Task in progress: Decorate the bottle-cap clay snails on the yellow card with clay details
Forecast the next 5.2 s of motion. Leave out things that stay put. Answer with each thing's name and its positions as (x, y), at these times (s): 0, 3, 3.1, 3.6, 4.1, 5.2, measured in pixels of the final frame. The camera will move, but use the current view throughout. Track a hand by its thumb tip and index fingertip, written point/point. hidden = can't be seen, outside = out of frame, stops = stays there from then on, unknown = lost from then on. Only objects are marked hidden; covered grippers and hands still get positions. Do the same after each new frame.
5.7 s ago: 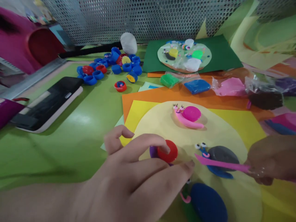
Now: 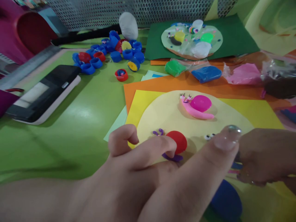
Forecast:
black clay in clear plastic bag: (280, 84) (280, 84) (280, 84) (280, 84) (280, 84) outside

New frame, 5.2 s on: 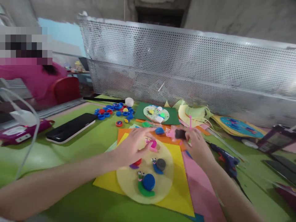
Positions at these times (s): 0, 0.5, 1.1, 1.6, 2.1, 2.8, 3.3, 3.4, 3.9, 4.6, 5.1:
pink plastic sculpting tool: (191, 125) (174, 137) (172, 143) (169, 144) (170, 143) (182, 134) (185, 129) (185, 130) (183, 130) (169, 145) (170, 143)
black clay in clear plastic bag: (180, 134) (161, 148) (159, 152) (157, 154) (155, 154) (167, 142) (175, 138) (175, 138) (173, 140) stops
left hand: (149, 143)/(155, 129) (144, 146)/(146, 124) (151, 155)/(139, 121) (150, 148)/(134, 120) (151, 146)/(135, 117) (145, 136)/(136, 121) (149, 141)/(137, 119) (149, 142)/(138, 119) (151, 145)/(142, 122) (155, 160)/(152, 133) (155, 186)/(158, 141)
right hand: (178, 138)/(179, 135) (168, 152)/(170, 159) (167, 157)/(167, 162) (164, 158)/(164, 164) (162, 158)/(164, 165) (171, 145)/(174, 150) (173, 139)/(177, 139) (173, 139)/(177, 139) (172, 141)/(174, 137) (156, 167)/(159, 150) (156, 165)/(159, 144)

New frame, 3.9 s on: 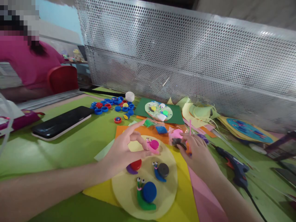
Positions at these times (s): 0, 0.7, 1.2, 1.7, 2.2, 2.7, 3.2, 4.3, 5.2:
pink plastic sculpting tool: (190, 133) (175, 150) (176, 148) (175, 140) (189, 146) (183, 145) (183, 149) (185, 157) (180, 158)
left hand: (154, 150)/(144, 121) (159, 170)/(155, 134) (160, 208)/(165, 149) outside/(177, 166) (162, 192)/(168, 142) (159, 193)/(165, 141) (160, 182)/(155, 135) (159, 176)/(159, 147) (160, 187)/(159, 154)
right hand: (177, 144)/(179, 140) (158, 174)/(163, 157) (158, 173)/(164, 149) (164, 169)/(162, 151) (166, 167)/(172, 149) (162, 172)/(166, 150) (165, 170)/(169, 151) (173, 170)/(172, 164) (170, 171)/(169, 167)

